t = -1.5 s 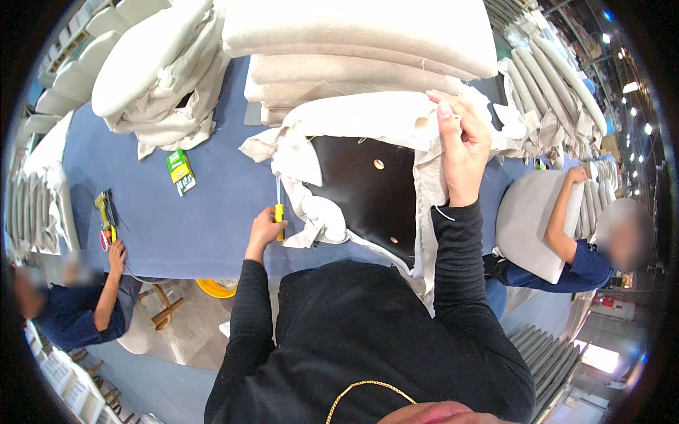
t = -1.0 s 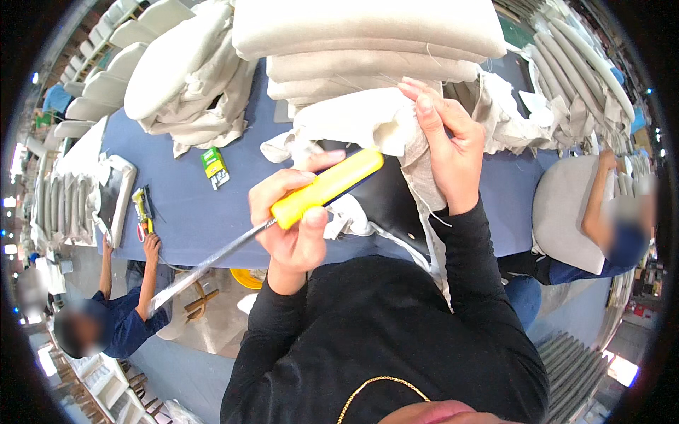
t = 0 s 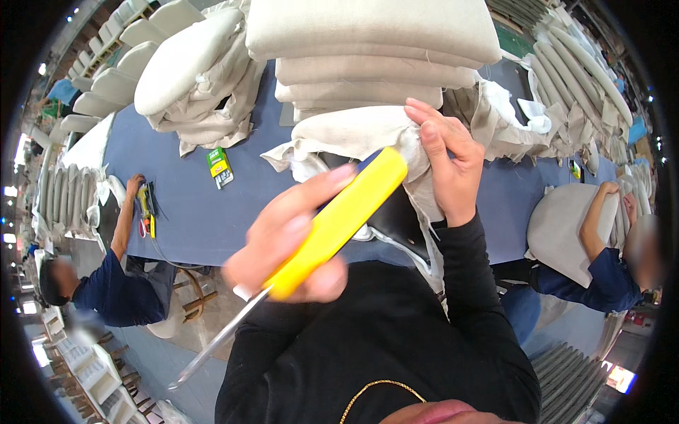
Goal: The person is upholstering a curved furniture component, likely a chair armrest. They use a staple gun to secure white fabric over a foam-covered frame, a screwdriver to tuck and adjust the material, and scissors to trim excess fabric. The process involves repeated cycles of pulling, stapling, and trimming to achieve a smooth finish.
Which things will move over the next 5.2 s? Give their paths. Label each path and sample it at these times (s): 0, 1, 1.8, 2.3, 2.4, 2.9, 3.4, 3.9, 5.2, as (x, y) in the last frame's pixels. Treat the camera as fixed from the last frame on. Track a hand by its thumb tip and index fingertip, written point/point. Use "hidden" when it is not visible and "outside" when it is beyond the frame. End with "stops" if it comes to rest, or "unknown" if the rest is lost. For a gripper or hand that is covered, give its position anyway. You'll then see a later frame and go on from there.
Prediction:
beige fabric-covered chair cushion: (361, 148) (379, 215) (385, 198) (361, 188) (356, 185) (352, 199) (351, 217) (355, 197) (409, 216)
yellow-handled screwdriver: (292, 267) (268, 194) (293, 193) stops
left hand: (364, 241)/(323, 188) (272, 223)/(262, 215) (364, 216)/(355, 168) (368, 206)/(352, 162) (365, 208)/(349, 161) (348, 220)/(375, 193) (364, 212)/(376, 193) (361, 221)/(347, 157) (412, 240)/(417, 185)
right hand: (421, 126)/(412, 110) (416, 220)/(432, 171) (405, 210)/(412, 165) (379, 212)/(368, 190) (381, 206)/(369, 188) (393, 233)/(392, 204) (394, 241)/(395, 212) (378, 211)/(378, 193) (429, 243)/(431, 223)

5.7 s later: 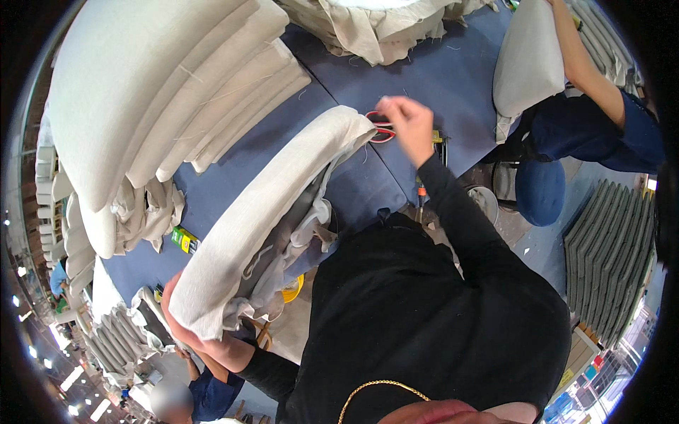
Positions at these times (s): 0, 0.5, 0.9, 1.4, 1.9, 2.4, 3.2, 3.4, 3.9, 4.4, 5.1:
beige fabric-covered chair cushion: (265, 217) (270, 221) (273, 264) (277, 279) (265, 280) (260, 268) (260, 209) (249, 209) (246, 215) (247, 230) (268, 222)
yellow pneumatic staple gun: (435, 154) (435, 154) (435, 154) (435, 154) (435, 154) (435, 154) (435, 154) (435, 154) (426, 148) (422, 151) (283, 359)
small beige block: hidden (421, 114) (459, 94) (400, 233) (397, 250) (381, 252) (368, 188) (361, 187) (400, 104) hidden hidden
left hand: (202, 325)/(172, 279) (259, 295)/(218, 239) (366, 254)/(326, 205) (352, 285)/(316, 250) (343, 297)/(304, 264) (334, 287)/(297, 254) (218, 223)/(197, 187) (171, 228)/(159, 203) (200, 226)/(177, 196) (256, 203)/(225, 172) (257, 189)/(226, 156)
right hand: (384, 113)/(382, 111) (415, 114)/(422, 115) (454, 96)/(451, 122) (362, 265)/(380, 270) (347, 284)/(387, 275) (333, 278)/(376, 270) (359, 188)/(367, 200) (360, 183)/(363, 193) (420, 152)/(433, 139) (426, 146)/(428, 143) (331, 262)/(328, 214)

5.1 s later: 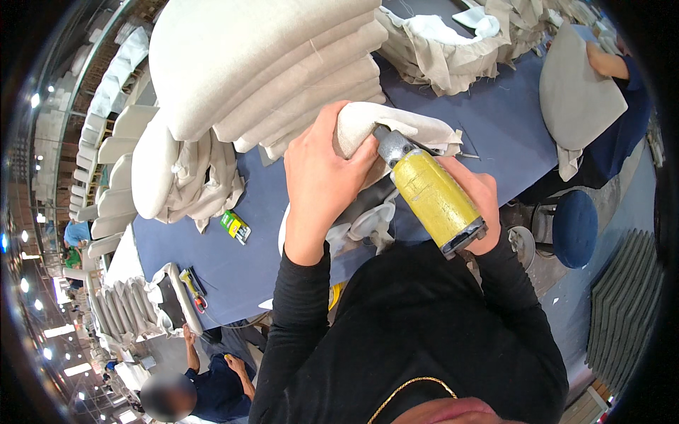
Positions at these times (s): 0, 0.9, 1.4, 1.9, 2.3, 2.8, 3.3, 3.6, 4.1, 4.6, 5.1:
beige fabric-covered chair cushion: (371, 170) (370, 167) (378, 221) (402, 214) (407, 210) (396, 243) (409, 220) (405, 218) (402, 197) (346, 238) (361, 196)
yellow pneumatic staple gun: (433, 196) (449, 187) (473, 177) hidden hidden hidden hidden (468, 182) stops
left hand: (371, 138)/(349, 108) (366, 150)/(343, 117) (341, 262)/(306, 216) (337, 267)/(319, 219) (369, 257)/(362, 181) (355, 272)/(377, 222) (385, 259)/(388, 205) (380, 249)/(379, 194) (377, 245)/(351, 180) (258, 284)/(247, 267) (257, 255)/(252, 239)
right hand: (422, 208)/(427, 163) (428, 207)/(431, 166) (467, 195)/(481, 173) (403, 129)/(373, 125) (371, 161)/(342, 138) (389, 175)/(369, 127) (392, 153)/(367, 115) (385, 149)/(358, 111) (408, 130)/(385, 112) (446, 184)/(436, 180) (485, 159)/(494, 139)

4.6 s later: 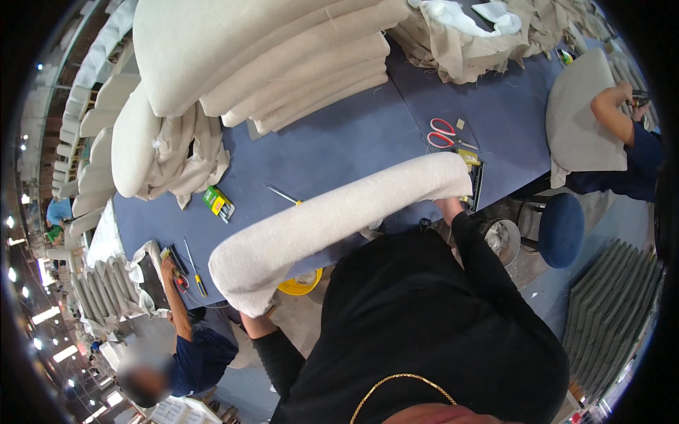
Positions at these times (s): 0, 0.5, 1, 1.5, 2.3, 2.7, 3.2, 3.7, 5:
beige fabric-covered chair cushion: (334, 217) (354, 176) (414, 164) (381, 210) (350, 227) (365, 243) (393, 247) (399, 215) (367, 148)
yellow-handled screwdriver: (289, 198) (289, 198) (289, 198) (308, 206) (260, 249) (273, 233) (291, 212) stops
left hand: (245, 268)/(233, 250) (245, 239)/(239, 220) (321, 207)/(324, 207) (317, 203)/(298, 196) (258, 239)/(256, 239) (260, 230)/(264, 227) (241, 244)/(252, 223) (403, 250)/(382, 189) (377, 135)/(343, 94)
right hand: (444, 173)/(433, 167) (489, 154)/(500, 135) (489, 178)/(506, 139) (390, 278)/(445, 187) (409, 268)/(420, 214) (438, 271)/(441, 225) (472, 135)/(479, 132) (484, 145)/(489, 136) (441, 169)/(440, 164)

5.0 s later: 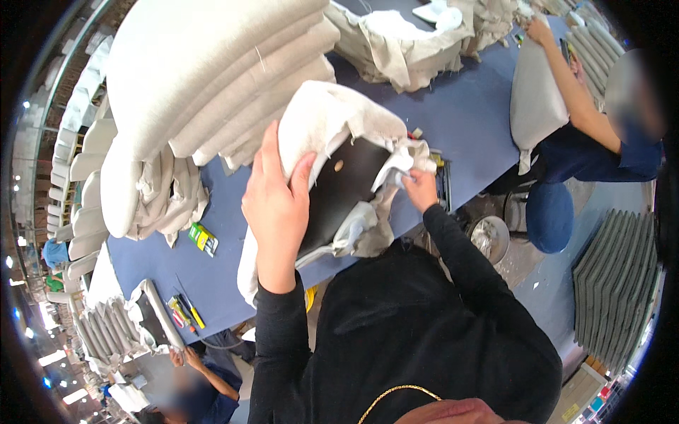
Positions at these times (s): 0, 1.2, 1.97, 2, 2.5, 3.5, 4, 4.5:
beige fabric-covered chair cushion: (329, 170) (352, 235) (322, 265) (322, 265) (322, 265) (322, 265) (322, 265) (321, 244)
thin dark metal rod: hidden hidden (241, 187) (236, 185) (220, 135) (214, 206) (248, 180) (209, 144)
tuft of white stuffing: (399, 176) (336, 114) (285, 177) (275, 172) (309, 136) (248, 165) (294, 159) (256, 132)
small wad of white stuffing: hidden hidden hidden hidden hidden (350, 136) (336, 180) (366, 197)
left hand: (312, 156)/(276, 124) (338, 232)/(336, 200) (235, 172)/(248, 161) (231, 173)/(244, 159) (242, 173)/(231, 148) (240, 166)/(242, 156) (276, 151)/(274, 144) (247, 137)/(250, 126)
right hand: (405, 178)/(404, 174) (363, 124)/(344, 102) (294, 182)/(282, 160) (295, 176)/(284, 153) (310, 149)/(296, 140) (351, 130)/(335, 119) (315, 181)/(325, 188) (374, 208)/(351, 193)

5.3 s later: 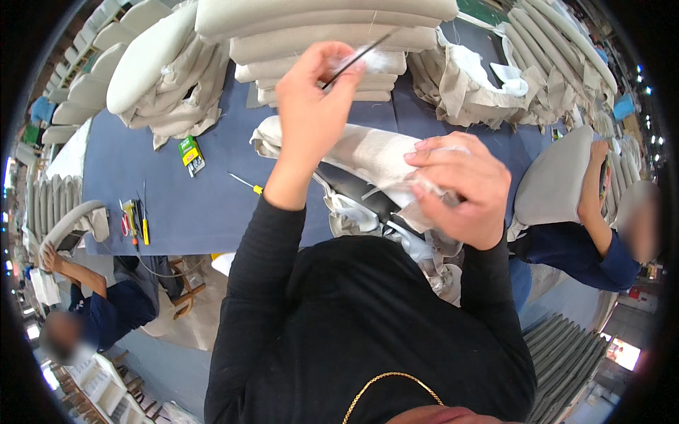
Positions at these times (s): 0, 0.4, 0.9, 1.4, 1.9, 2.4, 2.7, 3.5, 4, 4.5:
beige fabric-covered chair cushion: (377, 185) (360, 165) (363, 158) (369, 147) (376, 158) (366, 148) (354, 156) (338, 163) (360, 151) (363, 147)
thin dark metal rod: (359, 57) (285, 203) (411, 175) (348, 125) (405, 114) (361, 161) (362, 159) (395, 125) (395, 151) (388, 153)
tuft of white stuffing: (366, 60) (364, 178) (397, 147) (361, 163) (384, 139) (386, 177) (388, 188) (384, 149) (432, 137) hidden
small wad of white stuffing: hidden hidden hidden hidden hidden (449, 114) (423, 113) (446, 115) (459, 117) (445, 106)
left hand: (360, 67)/(351, 59) (354, 174)/(352, 163) (387, 157)/(377, 158) (356, 159)/(363, 138) (391, 146)/(380, 133) (365, 174)/(362, 169) (371, 176)/(366, 165) (377, 137)/(370, 121) (372, 172)/(374, 159) (377, 165)/(382, 150)
right hand: (422, 187)/(421, 174) (428, 114)/(415, 121) (423, 97)/(411, 101) (429, 87)/(423, 99) (406, 141)/(417, 120) (450, 78)/(436, 86) (430, 93)/(428, 66) (387, 124)/(397, 114) (428, 114)/(433, 109) (422, 140)/(425, 125)

